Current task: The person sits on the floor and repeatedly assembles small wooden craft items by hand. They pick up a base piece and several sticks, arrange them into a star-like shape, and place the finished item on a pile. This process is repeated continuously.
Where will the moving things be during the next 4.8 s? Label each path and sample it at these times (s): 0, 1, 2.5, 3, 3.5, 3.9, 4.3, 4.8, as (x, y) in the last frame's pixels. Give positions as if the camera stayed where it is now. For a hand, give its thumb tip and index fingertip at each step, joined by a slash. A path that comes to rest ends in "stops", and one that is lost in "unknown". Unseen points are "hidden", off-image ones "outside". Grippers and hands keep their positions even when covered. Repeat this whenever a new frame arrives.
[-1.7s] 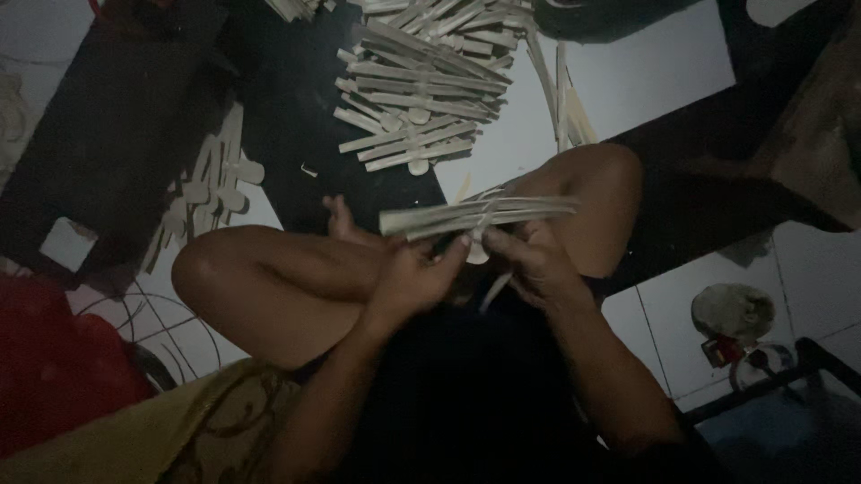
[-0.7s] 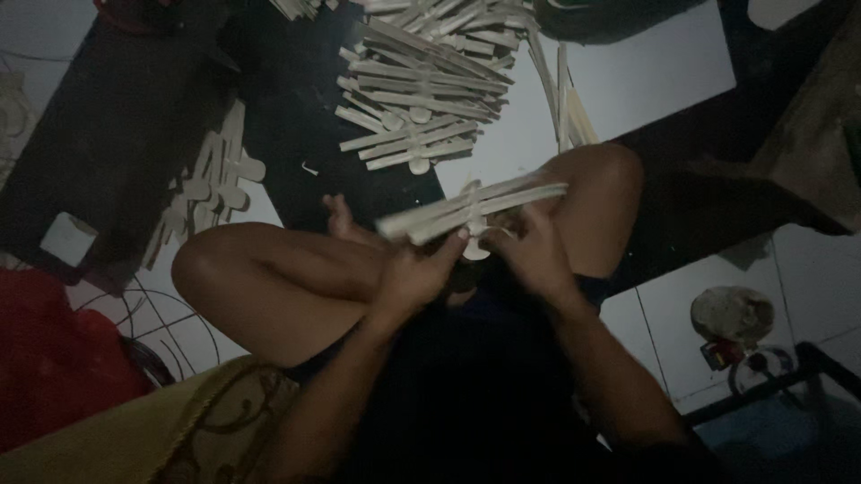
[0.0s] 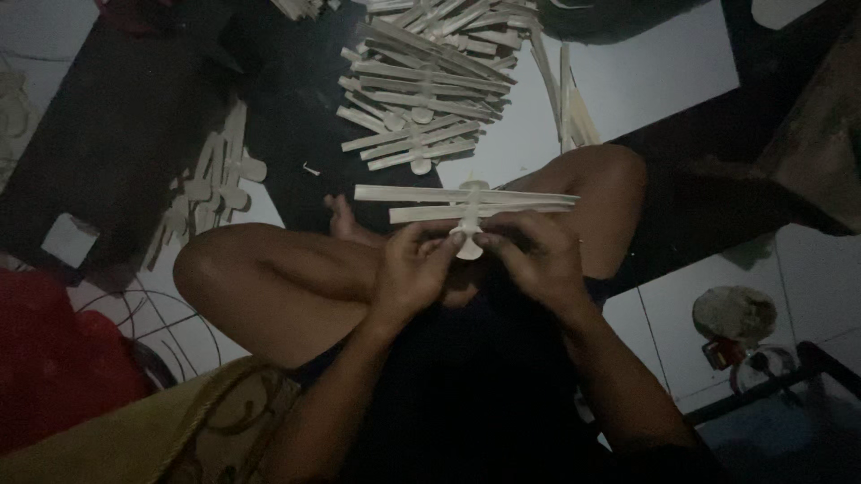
wooden craft piece with slats: (471, 211) (518, 225) (446, 215) (463, 216) (460, 202) (478, 196) (485, 200) (465, 122)
thin wooden stick: (482, 231) (532, 250) (472, 241) (480, 232) (483, 216) (502, 210) (502, 217) (474, 145)
left hand: (457, 235)/(458, 222) (416, 243)/(409, 235) (448, 215)/(450, 197) (455, 243)/(458, 226) (440, 230)/(463, 244) (446, 230)/(463, 233) (433, 227)/(450, 229) (363, 179)/(376, 163)
right hand: (486, 242)/(489, 225) (507, 240)/(496, 242) (503, 246)/(482, 227) (530, 226)/(527, 208) (472, 233)/(465, 211) (470, 215)/(460, 205) (479, 210)/(465, 210) (472, 140)/(465, 158)

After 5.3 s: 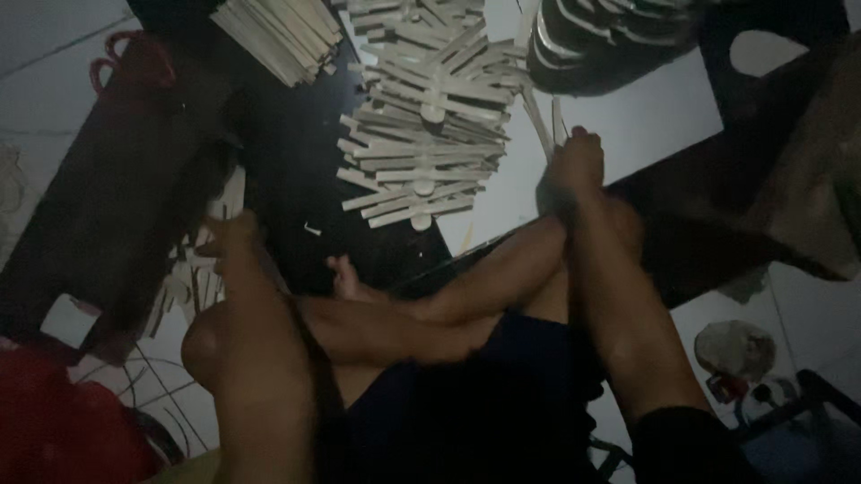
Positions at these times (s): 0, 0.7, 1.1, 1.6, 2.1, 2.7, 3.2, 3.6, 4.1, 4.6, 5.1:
wooden craft piece with slats: hidden hidden hidden (240, 163) (299, 187) (302, 170) (453, 255) (422, 249) (446, 256) (441, 262) (445, 264)
thin wooden stick: (558, 128) (572, 127) (608, 215) (607, 240) (609, 250) (527, 273) (499, 285) (492, 269) (477, 279) (515, 290) (483, 293)
bunch of wooden craft bases: (199, 269) (263, 221) (285, 235) stops
left hand: (247, 211)/(200, 222) (289, 196)/(263, 196) (225, 168)/(209, 186) (245, 167)/(219, 171) (286, 199)/(281, 205) (291, 180)/(286, 180) (350, 272)/(394, 251) (430, 270)/(445, 259) (453, 283)/(456, 272) (449, 283)/(460, 269) (445, 286)/(458, 274)
right hand: (562, 144)/(570, 136) (571, 116)/(577, 118) (611, 202)/(619, 197) (611, 222)/(610, 224) (608, 232)/(621, 224) (526, 282)/(521, 271) (478, 275)/(473, 275) (490, 274)/(477, 268) (497, 284)/(482, 260) (470, 297)/(467, 277) (483, 296)/(481, 284)

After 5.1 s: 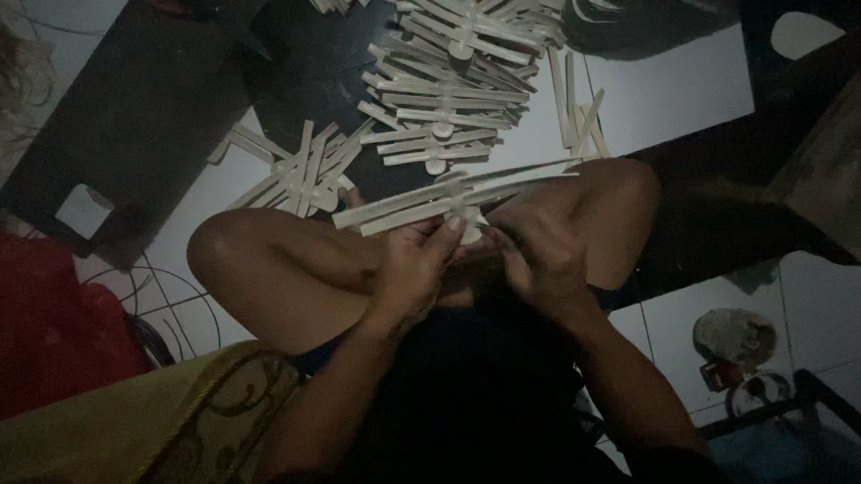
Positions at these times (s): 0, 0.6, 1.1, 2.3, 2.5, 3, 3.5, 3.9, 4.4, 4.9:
wooden craft piece with slats: (460, 202) (475, 212) (467, 232) (475, 218) (483, 218) (480, 231) (479, 233) (471, 215) (479, 220) (477, 207)
thin wooden stick: (495, 229) (510, 237) (513, 240) (503, 236) (506, 235) (547, 222) (545, 216) (489, 235) (518, 236) (546, 222)
left hand: (458, 222)/(471, 215) (473, 240)/(469, 214) (472, 246)/(473, 229) (464, 236)/(462, 222) (467, 241)/(463, 233) (472, 246)/(477, 234) (475, 239)/(474, 229) (461, 228)/(469, 223) (466, 243)/(468, 229) (466, 232)/(465, 224)
right hand: (494, 233)/(493, 218) (497, 241)/(493, 229) (485, 240)/(482, 231) (490, 238)/(490, 226) (490, 240)/(481, 225) (490, 245)/(485, 235) (490, 250)/(481, 230) (501, 241)/(497, 223) (492, 237)/(496, 227) (482, 257)/(499, 228)

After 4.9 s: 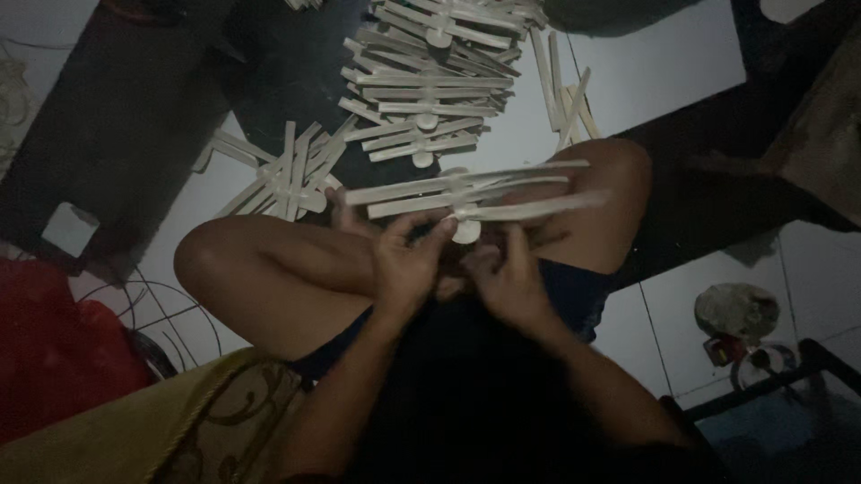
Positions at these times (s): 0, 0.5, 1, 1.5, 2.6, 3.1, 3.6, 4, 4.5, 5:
wooden craft piece with slats: (461, 198) (484, 217) (484, 219) (465, 206) (438, 142) (449, 166) (469, 186) (453, 194) (440, 100) (423, 107)
thin wooden stick: (533, 208) (535, 239) (518, 237) (499, 214) hidden (438, 176) (477, 201) (463, 207) hidden hidden
left hand: (451, 225)/(451, 215) (434, 242)/(434, 231) (445, 238)/(454, 229) (417, 229)/(429, 209) (418, 210)/(421, 206) (441, 191)/(442, 190) (457, 217)/(464, 203) (449, 213)/(447, 197) (346, 129)/(325, 116) (312, 168)/(296, 155)
right hand: (469, 249)/(485, 218) (478, 231)/(471, 242) (476, 232)/(472, 233) (484, 220)/(464, 243) (470, 133)/(478, 124) (481, 150)/(482, 142) (497, 195)/(487, 205) (480, 198)/(474, 210) (489, 104)/(496, 107) (554, 104)/(570, 95)

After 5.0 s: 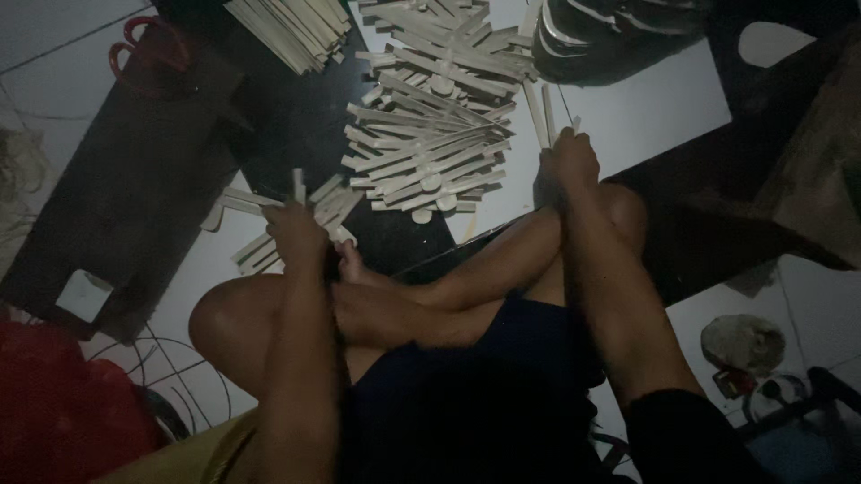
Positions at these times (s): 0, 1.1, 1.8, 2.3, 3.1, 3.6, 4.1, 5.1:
wooden craft piece with slats: (301, 208) (346, 220) (308, 216) (337, 226) (442, 266) (440, 266) (437, 258) (450, 304)
thin wooden stick: (574, 132) (537, 195) (523, 298) (526, 304) (483, 302) (521, 300) (511, 294) (507, 306)
left hand: (311, 226)/(294, 213) (335, 246)/(339, 234) (288, 207)/(301, 183) (351, 242)/(360, 237) (435, 294)/(435, 273) (444, 289)/(444, 274) (442, 288)/(444, 282) (464, 326)/(468, 307)
right hand: (549, 152)/(565, 143) (543, 176)/(547, 156) (525, 298)/(522, 278) (515, 294)/(500, 290) (476, 319)/(474, 299) (485, 307)/(486, 276) (478, 305)/(478, 288) (482, 313)/(476, 300)

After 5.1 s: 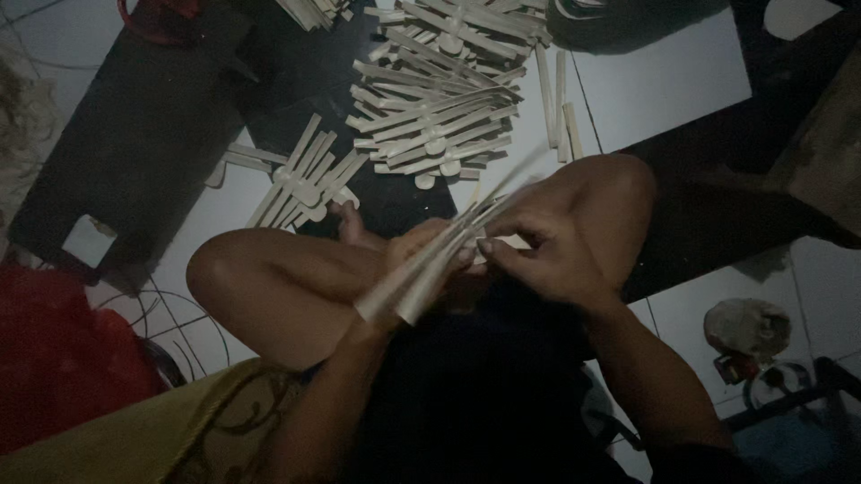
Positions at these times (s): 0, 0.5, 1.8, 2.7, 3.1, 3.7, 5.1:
wooden craft piece with slats: (457, 238) (466, 230) (473, 205) (491, 218) (505, 218) (497, 213) (451, 95)
thin wooden stick: (511, 243) (490, 230) (502, 234) (563, 240) (539, 243) (515, 233) hidden
left hand: (469, 257)/(474, 242) (460, 247)/(469, 213) (460, 232)/(458, 216) (466, 253)/(470, 240) (416, 252)/(430, 240) (452, 235)/(460, 223) (353, 148)/(330, 133)
right hand: (487, 248)/(482, 238) (484, 235)/(486, 214) (491, 234)/(490, 222) (480, 249)/(476, 237) (499, 240)/(493, 237) (491, 230)/(485, 217) (492, 117)/(508, 110)

